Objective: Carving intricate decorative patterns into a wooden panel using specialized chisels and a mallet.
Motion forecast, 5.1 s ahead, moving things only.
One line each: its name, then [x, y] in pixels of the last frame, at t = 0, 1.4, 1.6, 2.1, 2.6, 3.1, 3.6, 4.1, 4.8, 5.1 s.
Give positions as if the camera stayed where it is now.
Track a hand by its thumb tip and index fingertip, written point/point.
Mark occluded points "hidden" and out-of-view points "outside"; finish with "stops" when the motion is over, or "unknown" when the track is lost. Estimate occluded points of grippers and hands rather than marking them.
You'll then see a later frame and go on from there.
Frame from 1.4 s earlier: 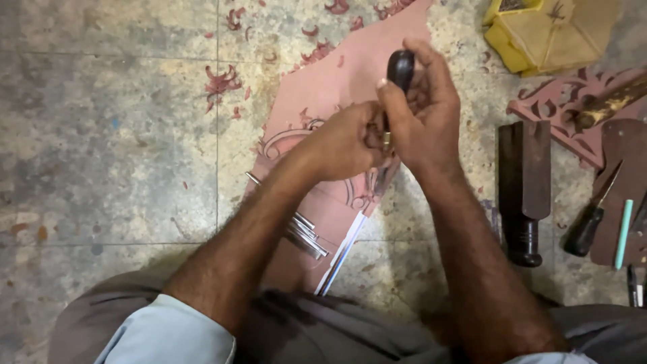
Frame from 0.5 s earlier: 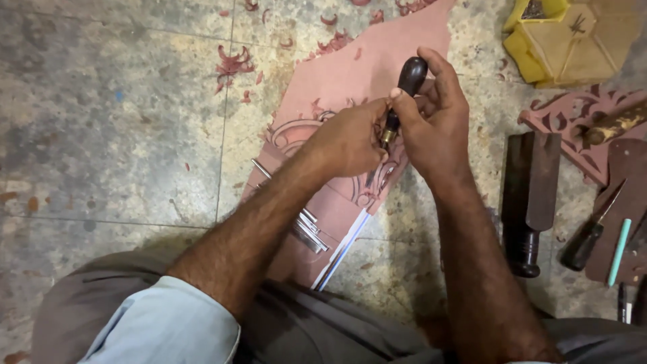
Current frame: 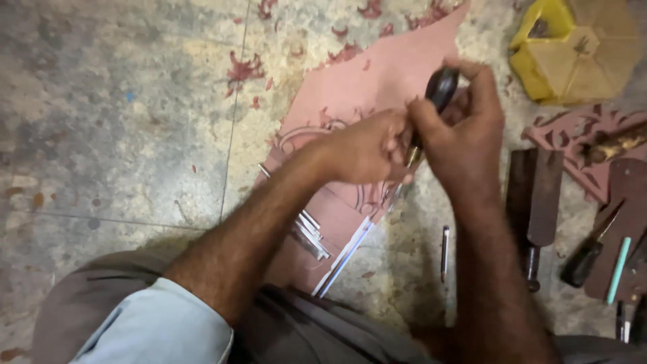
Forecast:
carving chisel with black handle and brass ferrule: [419, 144] [399, 134] [402, 138] [417, 151] [438, 181] [500, 178] [485, 162] [493, 157] [492, 155] [472, 159]
left hand: [405, 174]/[403, 154] [408, 159]/[406, 135] [405, 160]/[400, 142] [397, 173]/[413, 149] [405, 188]/[424, 177] [367, 184]/[367, 167] [368, 166]/[362, 160] [371, 184]/[369, 170] [381, 257]/[374, 239] [378, 214]/[378, 204]
right hand: [414, 102]/[443, 65] [406, 104]/[431, 63] [409, 106]/[427, 66] [431, 122]/[453, 91] [459, 164]/[492, 134] [530, 157]/[560, 141] [515, 137]/[543, 117] [526, 135]/[553, 117] [533, 140]/[555, 125] [505, 145]/[525, 120]

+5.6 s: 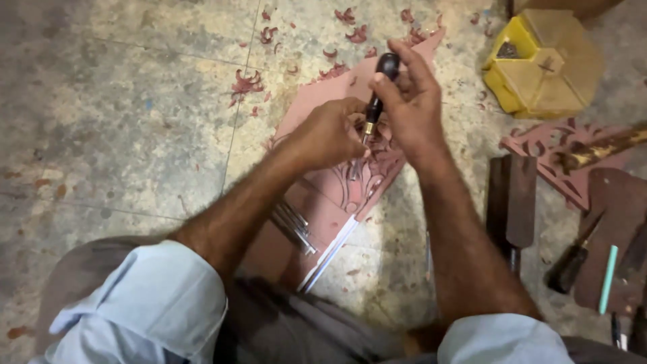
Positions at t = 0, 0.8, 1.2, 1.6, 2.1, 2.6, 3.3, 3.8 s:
carving chisel with black handle and brass ferrule: [372, 116] [347, 114] [340, 122] [339, 123] [345, 109] [341, 123] [349, 113] [345, 116]
left hand: [361, 154]/[369, 120] [347, 143]/[346, 119] [345, 150]/[339, 128] [347, 154]/[340, 131] [343, 139]/[338, 118] [346, 149]/[337, 132] [346, 152]/[343, 122] [342, 152]/[337, 129]
right hand: [376, 80]/[390, 41] [339, 84]/[356, 54] [326, 92]/[334, 66] [329, 91]/[336, 67] [341, 75]/[355, 43] [327, 86]/[334, 63] [339, 69]/[352, 43] [339, 70]/[348, 54]

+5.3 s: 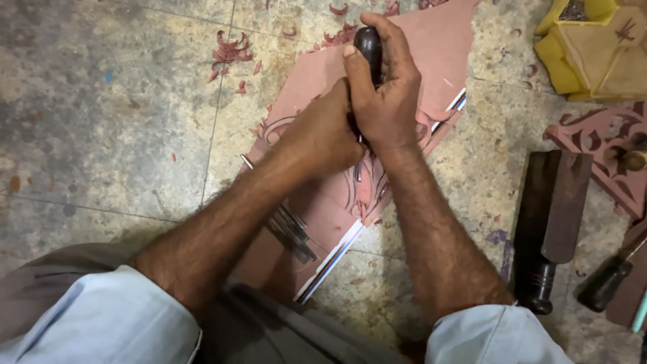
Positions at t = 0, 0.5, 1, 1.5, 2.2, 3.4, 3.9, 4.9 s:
carving chisel with black handle and brass ferrule: [362, 105] [364, 116] [366, 116] [367, 115] [374, 127] [361, 83] [370, 94] [371, 101]
left hand: [363, 137]/[357, 99] [363, 148]/[360, 107] [363, 149]/[364, 106] [365, 146]/[361, 107] [367, 154]/[372, 109] [367, 127]/[364, 88] [372, 124]/[362, 105] [366, 131]/[372, 101]
right hand: [351, 51]/[365, 15] [359, 63]/[369, 38] [365, 65]/[374, 39] [366, 69]/[388, 28] [380, 80]/[400, 46] [393, 83]/[397, 63] [362, 44]/outside [360, 55]/[381, 14]

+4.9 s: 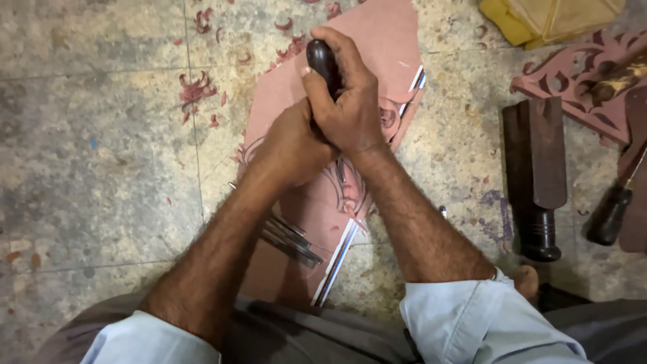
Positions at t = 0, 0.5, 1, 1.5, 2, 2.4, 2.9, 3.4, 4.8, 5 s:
carving chisel with black handle and brass ferrule: [332, 111] [335, 117] [341, 130] [346, 127] [349, 131] [344, 118] [344, 126] [349, 130] [323, 108] [325, 114]
left hand: [335, 139]/[334, 111] [341, 141]/[336, 116] [339, 159]/[336, 138] [344, 154]/[344, 126] [355, 160]/[354, 122] [351, 151]/[347, 128] [339, 160]/[341, 119] [342, 163]/[345, 122] [336, 136]/[320, 105] [337, 143]/[323, 111]
right hand: [309, 72]/[318, 32] [318, 78]/[327, 33] [325, 95]/[331, 56] [337, 92]/[351, 49] [343, 101]/[359, 56] [341, 90]/[361, 38] [340, 81]/[358, 48] [343, 84]/[359, 59] [297, 66]/[304, 31] [299, 71]/[309, 42]

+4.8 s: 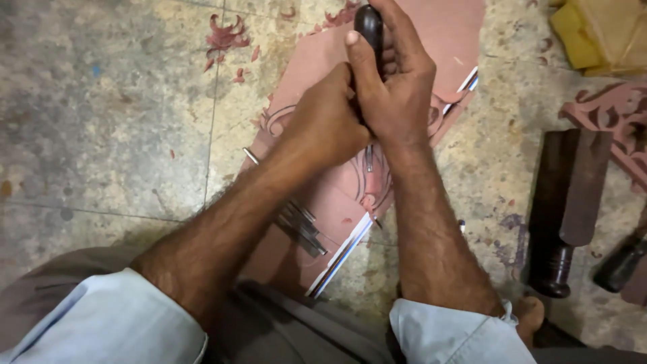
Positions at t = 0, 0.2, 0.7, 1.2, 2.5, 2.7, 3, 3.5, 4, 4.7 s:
carving chisel with black handle and brass ferrule: [368, 89] [368, 96] [369, 100] [368, 98] [376, 95] [380, 102] [374, 102] [376, 105] [379, 116] [381, 118]
left hand: [374, 122]/[364, 85] [373, 129]/[365, 93] [378, 135]/[367, 101] [373, 127]/[363, 86] [375, 133]/[370, 96] [380, 139]/[378, 102] [372, 146]/[372, 113] [369, 145]/[369, 108] [378, 156]/[375, 124] [376, 155]/[373, 125]
right hand: [353, 38]/outside [354, 43]/[371, 14] [355, 47]/[374, 11] [354, 49]/[367, 6] [366, 49]/outside [371, 50]/[390, 12] [366, 52]/[384, 9] [368, 53]/[388, 18] [371, 60]/[395, 34] [376, 62]/[399, 38]

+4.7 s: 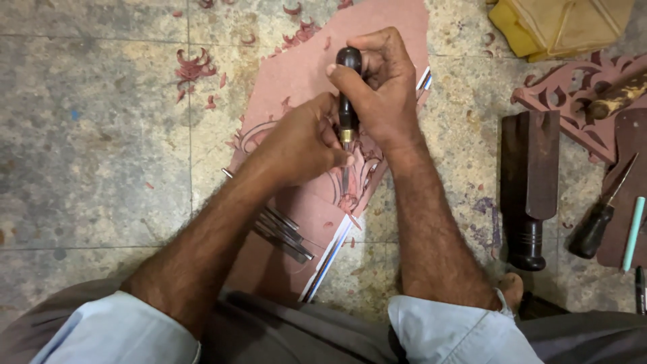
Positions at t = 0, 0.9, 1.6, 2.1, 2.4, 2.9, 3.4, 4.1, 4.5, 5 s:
carving chisel with black handle and brass ferrule: [348, 121] [347, 108] [348, 109] [352, 120] [360, 114] [352, 111] [365, 130] [355, 118] [351, 113] [360, 117]
left hand: [348, 158]/[341, 129] [352, 144]/[338, 118] [349, 146]/[339, 116] [351, 158]/[348, 125] [365, 157]/[362, 123] [348, 147]/[344, 117] [356, 157]/[363, 108] [346, 151]/[345, 130] [346, 152]/[349, 121] [353, 158]/[349, 128]
right hand: [335, 69]/[353, 45] [338, 68]/[350, 24] [342, 71]/[357, 27] [342, 74]/[364, 43] [338, 64]/[356, 27] [343, 73]/[358, 23] [357, 91]/[364, 53] [350, 89]/[360, 45] [342, 84]/[358, 32] [344, 80]/[362, 32]

